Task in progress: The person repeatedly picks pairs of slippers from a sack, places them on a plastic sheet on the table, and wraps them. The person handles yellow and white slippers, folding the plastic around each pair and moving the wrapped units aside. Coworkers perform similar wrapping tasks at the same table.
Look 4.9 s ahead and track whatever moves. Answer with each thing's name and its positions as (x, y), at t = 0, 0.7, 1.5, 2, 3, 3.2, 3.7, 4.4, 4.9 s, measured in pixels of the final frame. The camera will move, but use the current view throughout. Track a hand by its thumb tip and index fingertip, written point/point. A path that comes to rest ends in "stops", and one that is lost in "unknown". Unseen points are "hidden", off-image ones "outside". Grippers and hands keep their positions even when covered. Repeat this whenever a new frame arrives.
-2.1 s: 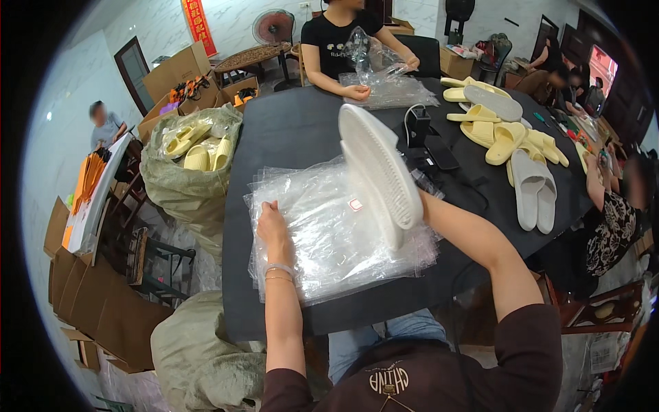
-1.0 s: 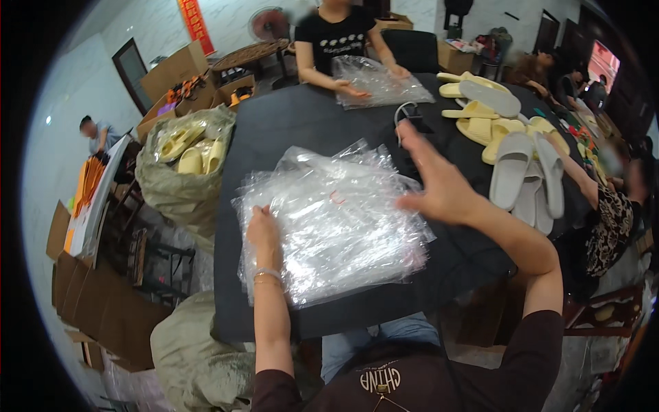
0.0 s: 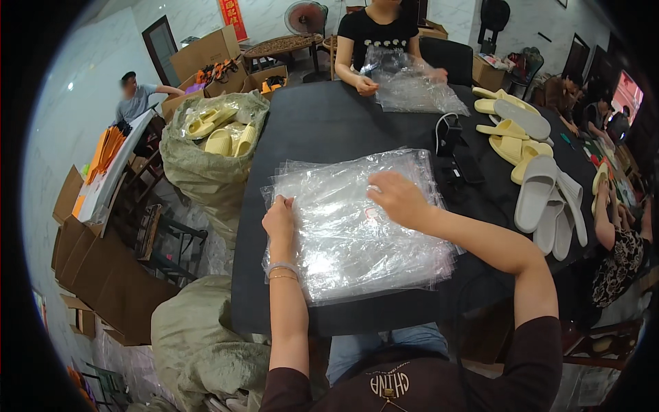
pair of yellow slippers: hidden hidden outside outside outside outside outside (179, 265) (332, 223)
clear plastic bag: (360, 220) (351, 231) (346, 226) (346, 226) (346, 226) (346, 226) (346, 226) (346, 226) hidden
clear plastic bag: hidden hidden hidden outside outside (244, 411) outside (188, 264) (347, 229)
large green woven sack: (206, 345) (206, 345) (206, 345) (219, 404) (235, 389) (216, 370) stops
left hand: (291, 197)/(285, 204) (347, 260)/(331, 225) (254, 406)/(247, 408) (285, 409)/(281, 408) outside (226, 403)/outside (236, 408)/(238, 411) (213, 330)/(197, 318) (340, 269)/(332, 240)
right hand: (378, 201)/(364, 183) (350, 212)/(353, 183) unknown

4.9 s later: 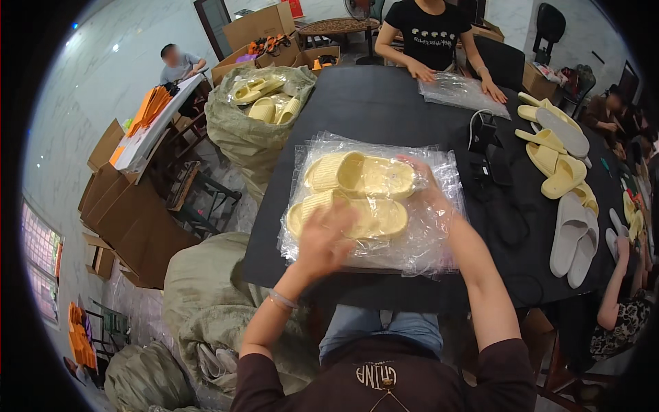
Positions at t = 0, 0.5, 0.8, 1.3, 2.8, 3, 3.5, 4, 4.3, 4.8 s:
pair of yellow slippers: (353, 196) (357, 199) (355, 200) (363, 197) (386, 215) (427, 207) (428, 207) (427, 208) (424, 206) (508, 173)
left hand: (350, 238)/(347, 209) (312, 212)/(310, 196) (309, 213)/(296, 193) (312, 215)/(300, 194) (335, 208)/(329, 185) (331, 204)/(327, 185) (317, 148)/(313, 145) (317, 157)/(318, 147) (334, 198)/(328, 179) (332, 198)/(327, 180)
right hand: (406, 161)/(398, 156) (404, 229)/(391, 211) (360, 204)/(374, 177) (359, 201)/(354, 195) (383, 203)/(391, 207) (425, 191)/(432, 194) (427, 193)/(434, 194) (424, 194)/(432, 194) (419, 196)/(427, 194) (500, 177)/(506, 179)

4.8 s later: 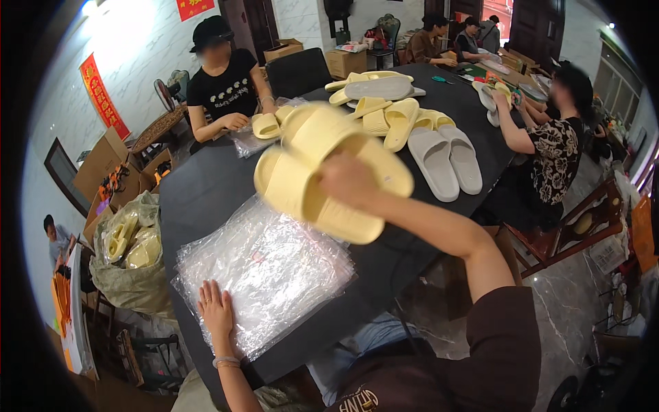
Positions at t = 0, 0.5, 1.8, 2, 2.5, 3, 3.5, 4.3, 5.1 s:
pair of yellow slippers: (329, 173) (471, 213) (454, 114) stops
pair of white slippers: hidden hidden hidden outside outside outside outside outside (230, 300)
clear plastic bag: hidden hidden hidden hidden outside outside outside outside (254, 273)
left hand: (226, 294)/(213, 282) (225, 295)/(213, 283) (229, 292)/(213, 281) (229, 289)/(213, 278) (205, 333)/(198, 326) outside outside unknown
right hand: (326, 181)/(334, 177) (467, 197)/(476, 200) (234, 275)/(218, 264) (237, 276)/(230, 257) (260, 246)/(261, 223) unknown

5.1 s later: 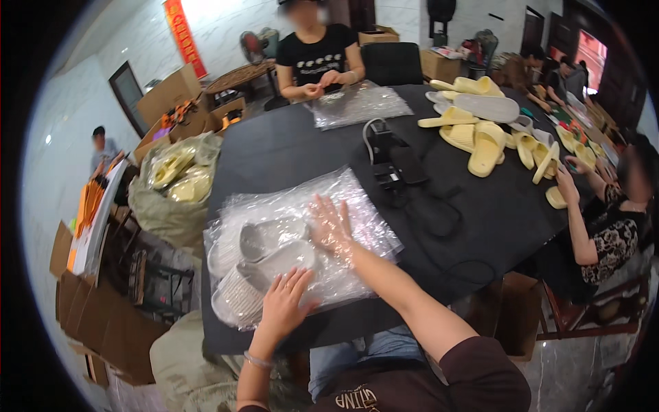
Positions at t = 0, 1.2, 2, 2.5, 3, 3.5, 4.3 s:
pair of white slippers: (262, 266) (259, 265) (261, 266) (267, 263) (272, 263) (266, 263) (252, 242)
clear plastic bag: (299, 250) (271, 258) (270, 256) (292, 245) (311, 248) (286, 249) (241, 241)
left hand: (311, 299)/(307, 274) (246, 296)/(230, 282) (255, 248)/(241, 231) (253, 248)/(241, 231) (249, 246)/(239, 230) (254, 248)/(240, 231) (195, 251)/(199, 239)
right hand: (310, 224)/(313, 203) (305, 236)/(299, 231) (292, 231)/(291, 228) (358, 217)/(361, 214) (479, 263)/(485, 258) (384, 228)/(377, 224) (260, 255)/(261, 245)

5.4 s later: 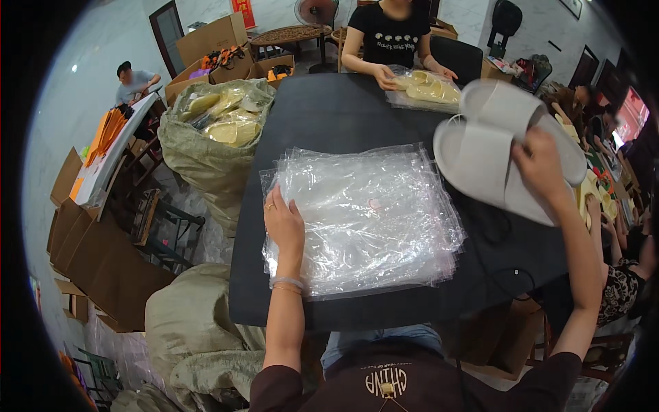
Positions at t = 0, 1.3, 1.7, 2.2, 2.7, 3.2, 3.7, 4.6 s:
pair of white slippers: (507, 149) (393, 215) stops
clear plastic bag: (362, 220) (344, 218) (349, 221) (353, 221) (354, 221) (354, 221) (345, 218) (351, 221)
left hand: (295, 202)/(284, 188) (284, 187)/(272, 176) (273, 171)/(268, 176) (270, 178)/(268, 183) (273, 184)/(269, 187) (272, 184)/(269, 187) (267, 184)/(266, 186) (273, 183)/(272, 185)
right hand: (509, 152)/(517, 147) (386, 204)/(391, 204) (388, 207)/(393, 207) (388, 208)/(394, 209) (388, 209)/(395, 209) (386, 209)/(393, 208) (381, 208)/(388, 206) (387, 209)/(393, 207)

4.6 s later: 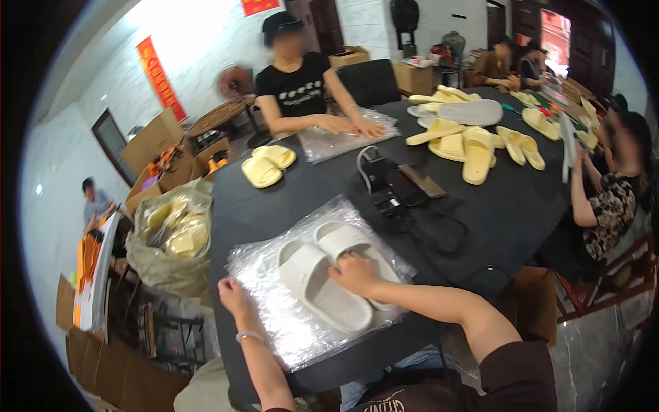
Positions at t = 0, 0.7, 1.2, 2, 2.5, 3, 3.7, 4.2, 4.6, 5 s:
pair of white slippers: (340, 275) (335, 276) (368, 267) (337, 286) (375, 188) (494, 179) (495, 191) stops
large green woven sack: (206, 389) (206, 389) (206, 389) (206, 389) (206, 389) (206, 389) (206, 389) (206, 389) (206, 389) outside
left hand: (231, 280)/(231, 281) (262, 280)/(252, 268) (281, 290)/(265, 276) (277, 295)/(263, 279) (280, 292)/(264, 278) (281, 292)/(262, 277) (276, 295)/(261, 279) (273, 291)/(256, 277) (266, 376)/(262, 370) outside
right hand: (330, 269)/(338, 263) (331, 268)/(341, 263) (359, 255)/(369, 251) (323, 283)/(330, 275) (397, 170)/(410, 178) (502, 167)/(507, 171) (269, 292)/(268, 282) (286, 289)/(284, 273) (292, 284)/(288, 266) unknown

